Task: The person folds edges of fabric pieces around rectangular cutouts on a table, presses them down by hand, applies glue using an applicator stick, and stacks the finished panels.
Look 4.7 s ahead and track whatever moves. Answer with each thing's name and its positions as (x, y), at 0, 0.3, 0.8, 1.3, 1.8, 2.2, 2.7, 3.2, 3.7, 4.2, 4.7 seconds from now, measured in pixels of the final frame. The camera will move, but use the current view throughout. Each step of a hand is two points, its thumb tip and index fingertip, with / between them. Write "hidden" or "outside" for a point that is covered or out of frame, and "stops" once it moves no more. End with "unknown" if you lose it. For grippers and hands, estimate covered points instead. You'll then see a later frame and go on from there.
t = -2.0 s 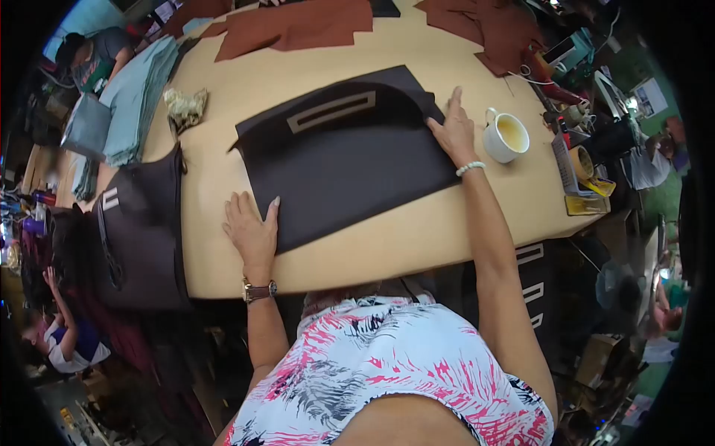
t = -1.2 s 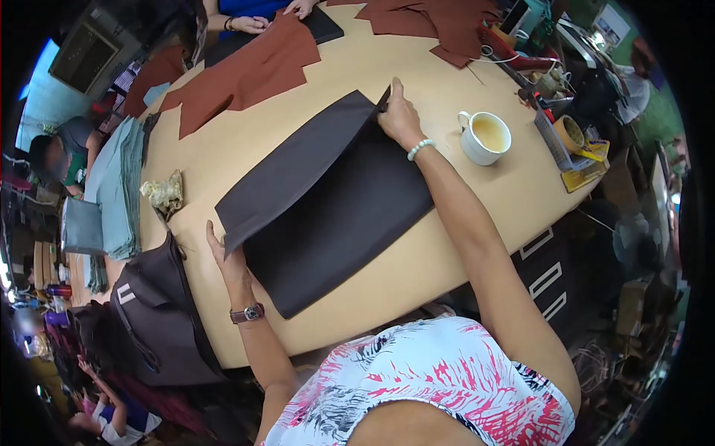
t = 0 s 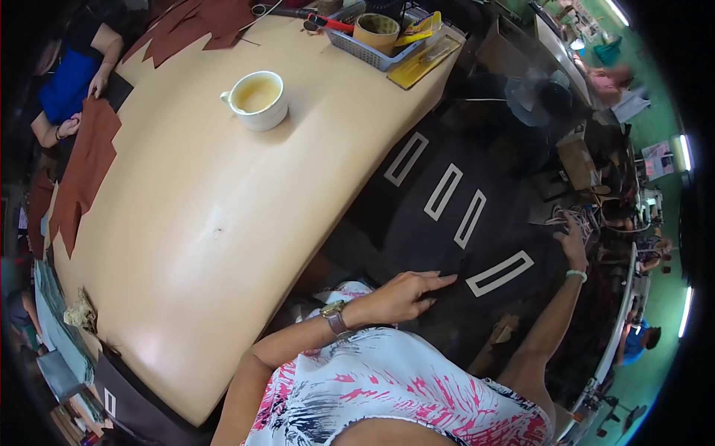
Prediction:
dark brown fabric panel with rectangular cutout: (492, 292) (446, 217) (435, 194) (423, 174) (421, 177) (408, 162) (437, 207) (437, 215) stops
left hand: (433, 301)/(457, 273) (388, 238)/(383, 214) (482, 147)/(508, 39) (533, 357)/(609, 240) (548, 336)/(598, 258) (510, 334)/(562, 276) (383, 199)/(357, 179) (359, 196)/(347, 192) (359, 275)/(364, 255) unknown
right hand: (553, 233)/(562, 209) (494, 152)/(501, 130) (454, 125)/(459, 106) (453, 125)/(459, 104) (449, 107)/(458, 91) (460, 129)/(476, 111) (475, 208)/(498, 204) (469, 223)/(492, 212) (376, 134)/(412, 100) unknown

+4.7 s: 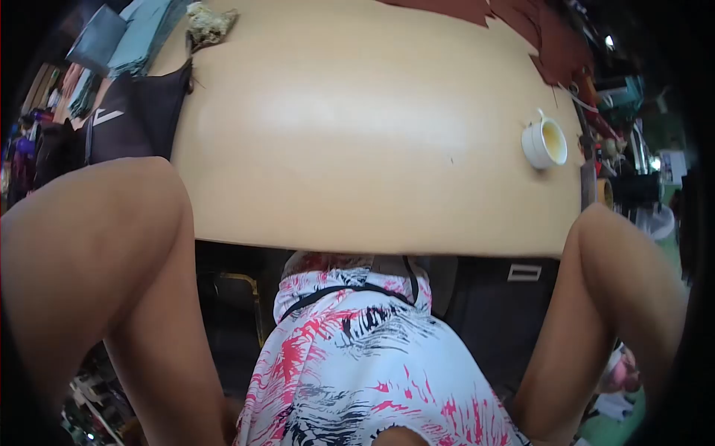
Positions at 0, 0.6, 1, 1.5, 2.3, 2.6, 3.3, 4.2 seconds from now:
dark brown fabric panel with rectangular cutout: (134, 125) (134, 125) (134, 125) (118, 173) (113, 176) (106, 165) (334, 171) (419, 202)
black-handled scissors: (90, 174) (90, 174) (87, 170) (83, 164) (85, 164) (79, 164) (92, 170) (92, 170)

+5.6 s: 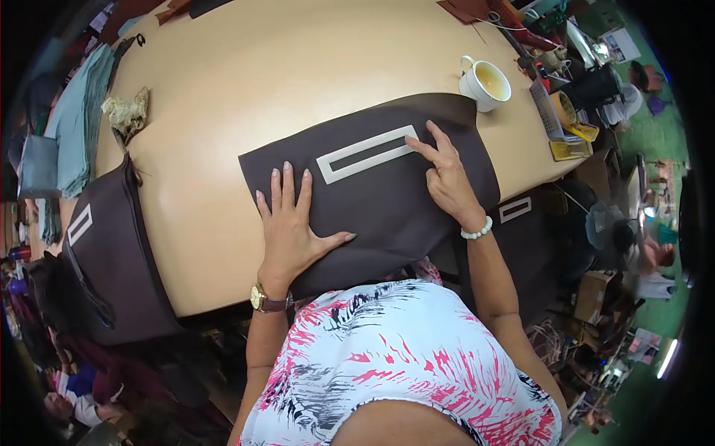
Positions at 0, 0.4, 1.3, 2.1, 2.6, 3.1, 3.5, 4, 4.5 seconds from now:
dark brown fabric panel with rectangular cutout: (374, 201) (374, 201) (374, 201) (368, 210) (371, 192) (308, 163) (239, 17) (240, 51) (301, 153)
right hand: (433, 170)/(410, 140) (430, 159)/(417, 127) (390, 172)/(375, 135) (421, 167)/(404, 128) (489, 179)/(513, 152) (404, 35)/(414, 14) unknown

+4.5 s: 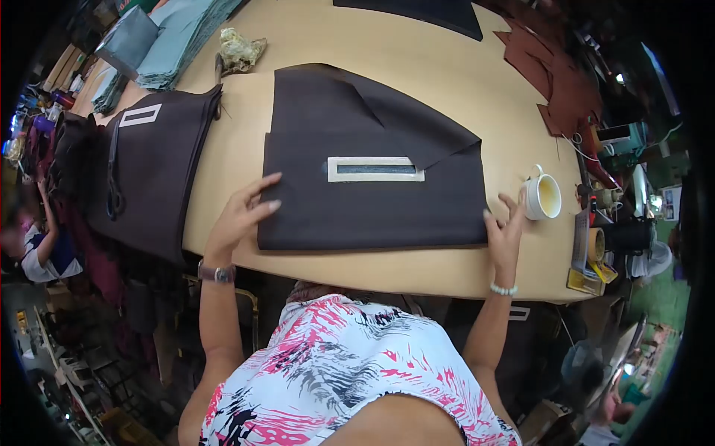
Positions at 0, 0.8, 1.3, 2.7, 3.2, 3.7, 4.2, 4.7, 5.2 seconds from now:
dark brown fabric panel with rectangular cutout: (374, 178) (370, 150) (372, 150) (362, 130) (369, 133) (369, 133) (361, 127) stops
left hand: (276, 205)/(281, 177) (284, 117)/(290, 99) (283, 107)/(286, 90) (285, 76)/(278, 56) (368, 223)/(375, 183) (285, 234)/(268, 200) (276, 125)/(255, 122) (272, 102)/(248, 91) (278, 107)/(260, 101)
right hand: (486, 215)/(523, 187) (468, 112)/(496, 84) (464, 106)/(493, 86) (448, 65)/(473, 52) (352, 220)/(379, 174) (469, 190)/(503, 170) (441, 110)/(476, 86) (451, 87)/(491, 85) (450, 83)/(486, 77)

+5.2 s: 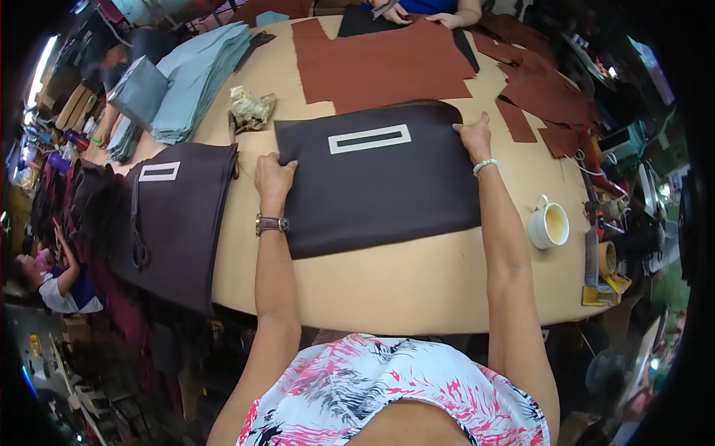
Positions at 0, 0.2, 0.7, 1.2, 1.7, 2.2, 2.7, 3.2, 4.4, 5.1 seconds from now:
dark brown fabric panel with rectangular cutout: (378, 178) (373, 179) (381, 179) (575, 289) (502, 434) (512, 396) (528, 386) stops
dark brown fabric panel with rectangular cutout: (177, 223) (177, 223) (177, 223) (177, 223) (177, 223) (177, 223) (177, 223) (177, 223) (162, 232) (170, 239)
left hand: (294, 165)/(275, 159) (292, 161)/(264, 146) (297, 152)/(299, 128) (409, 266)/(442, 233) (489, 414)/(508, 416) (469, 386)/(479, 379) (477, 380)/(482, 362) (388, 230)/(387, 195) (210, 214)/(207, 211) (182, 214)/(177, 209)
right hand: (454, 126)/(486, 113) (453, 123)/(480, 111) (453, 120)/(480, 107) (616, 307)/(635, 301) (537, 443)/(549, 435) (556, 365)/(571, 355) (571, 353)/(584, 358) (480, 232)/(520, 209) (215, 205)/(207, 161) (190, 197)/(206, 153)

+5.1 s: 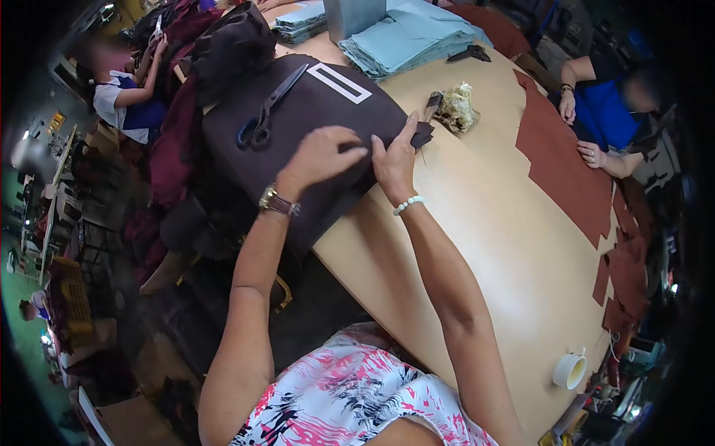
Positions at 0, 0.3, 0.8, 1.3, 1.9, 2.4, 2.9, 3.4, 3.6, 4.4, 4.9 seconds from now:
dark brown fabric panel with rectangular cutout: (307, 151) (318, 151) (402, 244) (468, 323) (476, 343) stops
black-handled scissors: (268, 109) (270, 102) (285, 101) (282, 121) stops
left hand: (357, 145)/(350, 135) (274, 107)/(268, 91) (281, 116)/(277, 97) (481, 297)/(502, 263) (458, 346)/(472, 314) unknown
right hand: (375, 137)/(418, 116) (382, 143)/(418, 115) (515, 275)/(546, 252) (532, 375)/(557, 370) (537, 373)/(565, 373) (567, 362)/(573, 371) (560, 400)/(565, 386) (513, 368)/(525, 345) (515, 366)/(532, 348) (501, 354)/(520, 329) (481, 333)/(500, 307)

